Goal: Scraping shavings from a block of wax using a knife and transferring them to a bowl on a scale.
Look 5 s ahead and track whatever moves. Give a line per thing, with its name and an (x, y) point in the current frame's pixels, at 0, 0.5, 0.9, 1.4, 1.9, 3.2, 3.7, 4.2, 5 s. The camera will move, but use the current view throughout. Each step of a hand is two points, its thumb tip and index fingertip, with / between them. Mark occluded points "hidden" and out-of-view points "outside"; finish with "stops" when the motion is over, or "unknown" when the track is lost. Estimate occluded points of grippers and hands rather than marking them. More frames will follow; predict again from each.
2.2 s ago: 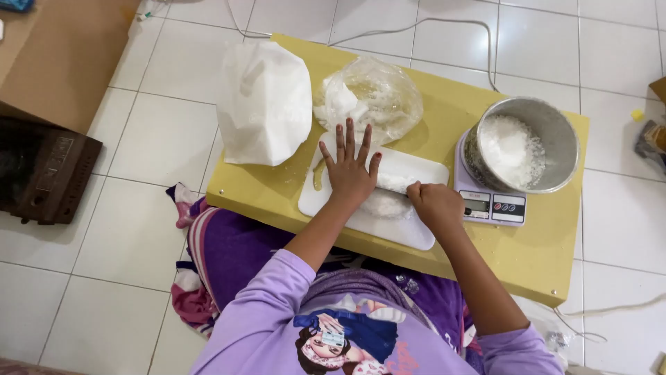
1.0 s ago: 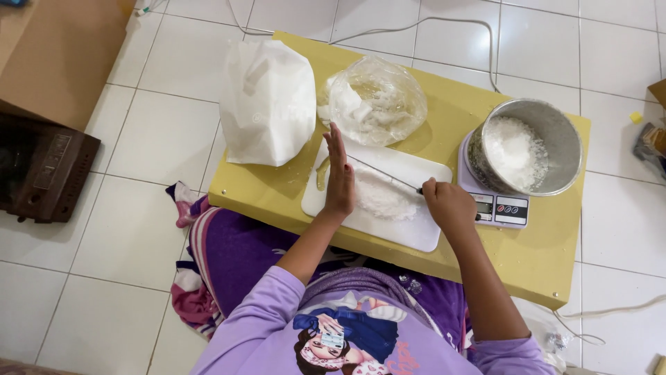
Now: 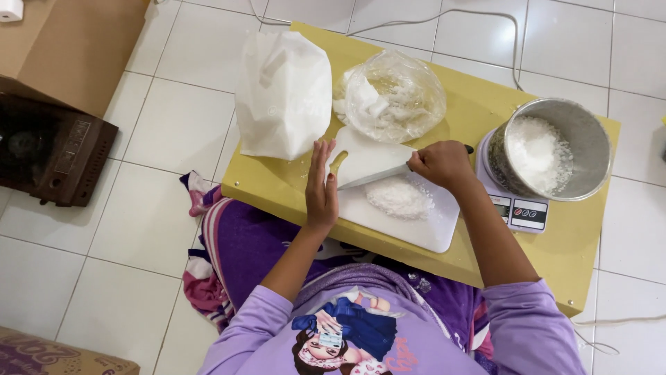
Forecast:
kitchen knife with red and black handle: (400, 170) (382, 205) (386, 209) (402, 219) (422, 204) (420, 221) (421, 201) (418, 196) (413, 200)
left hand: (330, 174)/(324, 143) (306, 175)/(293, 143) (313, 178)/(301, 148) (319, 177)/(308, 146) (389, 160)/(386, 125) (392, 176)/(385, 141) (395, 155)/(389, 123) (392, 151)/(383, 122) (386, 149)/(374, 117)
right hand: (415, 156)/(433, 167) (388, 221)/(399, 239) (393, 224)/(399, 244) (411, 234)/(421, 246) (433, 194)/(443, 219) (437, 215)/(446, 241) (444, 193)/(449, 219) (436, 190)/(443, 213) (430, 191)/(433, 218)

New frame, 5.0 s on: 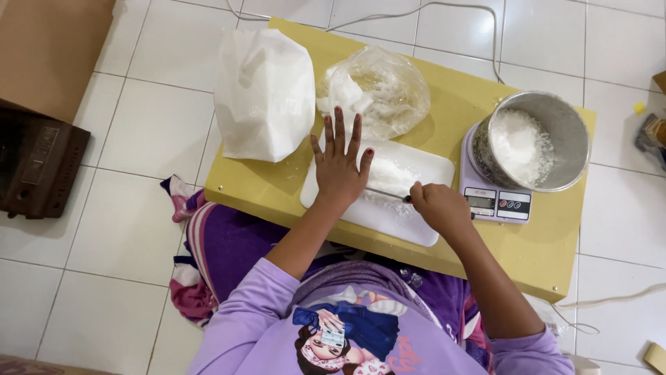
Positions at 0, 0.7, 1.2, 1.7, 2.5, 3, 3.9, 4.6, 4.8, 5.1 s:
kitchen knife with red and black handle: (401, 198) (408, 197) (395, 201) (387, 208) (410, 199) (416, 220) (410, 187) (409, 184) (429, 185) (421, 195)
left hand: (372, 148)/(358, 116) (386, 143)/(375, 112) (375, 143)/(364, 111) (372, 148)/(361, 113) (389, 147)/(379, 116) (387, 177)/(377, 147) (377, 150)/(367, 118) (377, 152)/(373, 115) (357, 160)/(355, 119) (365, 164)/(360, 124)
right hand: (418, 188)/(421, 214) (427, 190)/(428, 212) (400, 202)/(415, 223) (393, 211)/(409, 230) (426, 191)/(429, 210) (433, 212)/(439, 229) (429, 177)/(435, 199) (420, 173)/(426, 193) (440, 189)/(442, 203) (435, 202)/(431, 217)

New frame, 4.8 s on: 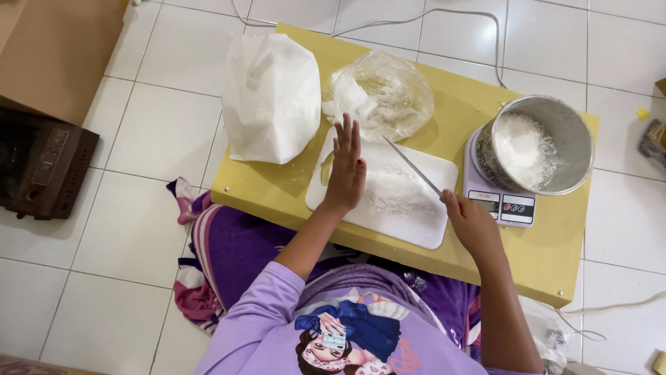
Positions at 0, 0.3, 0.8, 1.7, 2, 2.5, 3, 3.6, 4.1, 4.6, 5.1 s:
kitchen knife with red and black handle: (433, 187) (425, 197) (419, 193) (412, 196) (413, 192) (413, 204) (415, 211) (417, 222) (415, 217) (415, 219) (419, 211)
left hand: (362, 162)/(359, 122) (369, 166)/(364, 127) (363, 167)/(357, 117) (378, 154)/(371, 123) (380, 152)/(372, 123) (386, 161)/(379, 130) (391, 169)/(386, 136) (389, 181)/(384, 147) (388, 174)/(379, 141) (384, 172)/(374, 140) (385, 167)/(377, 134)
right hand: (443, 192)/(446, 205) (438, 204)/(434, 219) (433, 198)/(432, 214) (433, 186)/(436, 208) (431, 183)/(437, 203) (431, 198)/(437, 217) (435, 206)/(439, 225) (436, 215)/(438, 236) (436, 210)/(436, 231) (433, 210)/(436, 231) (437, 204)/(439, 224)

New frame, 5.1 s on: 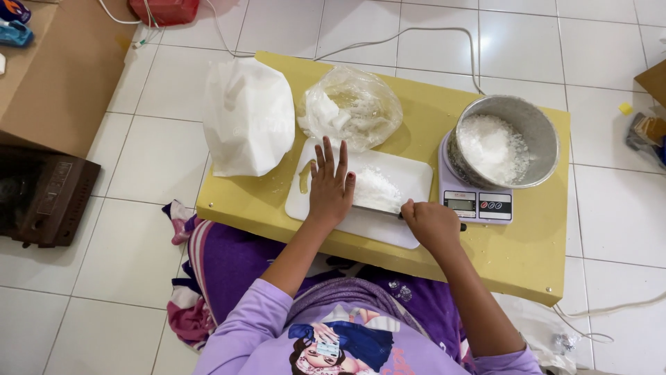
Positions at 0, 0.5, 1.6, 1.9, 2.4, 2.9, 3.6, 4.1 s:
kitchen knife with red and black handle: (392, 214) (389, 172) (390, 191) (392, 185) (394, 188) (398, 198) (392, 192) (394, 185)
left hand: (354, 172)/(345, 142) (367, 143)/(368, 117) (373, 159)/(365, 135) (375, 148)/(366, 123) (376, 150)/(367, 125) (380, 156)/(372, 128) (375, 152)/(365, 126) (377, 145)/(367, 119)
right hand: (411, 206)/(417, 226) (404, 164)/(412, 182) (407, 186)/(413, 205) (407, 176)/(414, 195) (411, 179)/(418, 198) (417, 188)/(421, 210) (407, 185)/(413, 204) (409, 177)/(415, 196)

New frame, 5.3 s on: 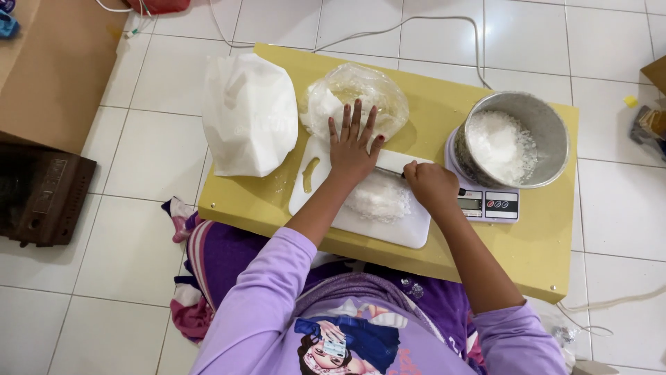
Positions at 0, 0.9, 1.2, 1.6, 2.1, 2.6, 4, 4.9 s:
kitchen knife with red and black handle: (396, 174) (399, 194) (398, 200) (407, 201) (405, 208) (413, 187) (398, 195) (340, 222)
left hand: (384, 134)/(375, 108) (386, 153)/(376, 124) (381, 159)/(371, 131) (395, 157)/(385, 128) (397, 163)/(390, 134) (373, 150)/(369, 108) (368, 161)/(362, 131) (295, 168)/(279, 125)
right hand: (411, 165)/(416, 183) (417, 185)/(424, 205) (414, 193)/(419, 212) (422, 193)/(426, 211) (420, 199)/(425, 219) (432, 185)/(437, 203) (418, 186)/(425, 207) (346, 236)/(347, 250)

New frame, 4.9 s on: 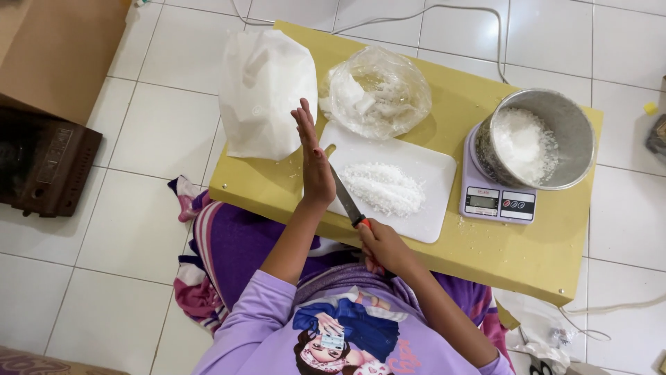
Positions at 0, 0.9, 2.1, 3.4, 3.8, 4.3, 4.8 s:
kitchen knife with red and black handle: (354, 211) (388, 204) (420, 175) (408, 183) (403, 185) (393, 156) (402, 176)
left hand: (318, 153)/(302, 107) (322, 152)/(301, 112) (331, 151)/(315, 111) (379, 144)/(370, 114) (364, 153)/(352, 125) (356, 133)/(342, 105) (371, 148)/(359, 121)
right hand: (359, 226)/(359, 241) (396, 226)/(389, 238) (435, 186)/(444, 181) (419, 177)/(435, 195) (421, 174)/(432, 195) (410, 141)/(423, 159) (422, 163)/(434, 186)

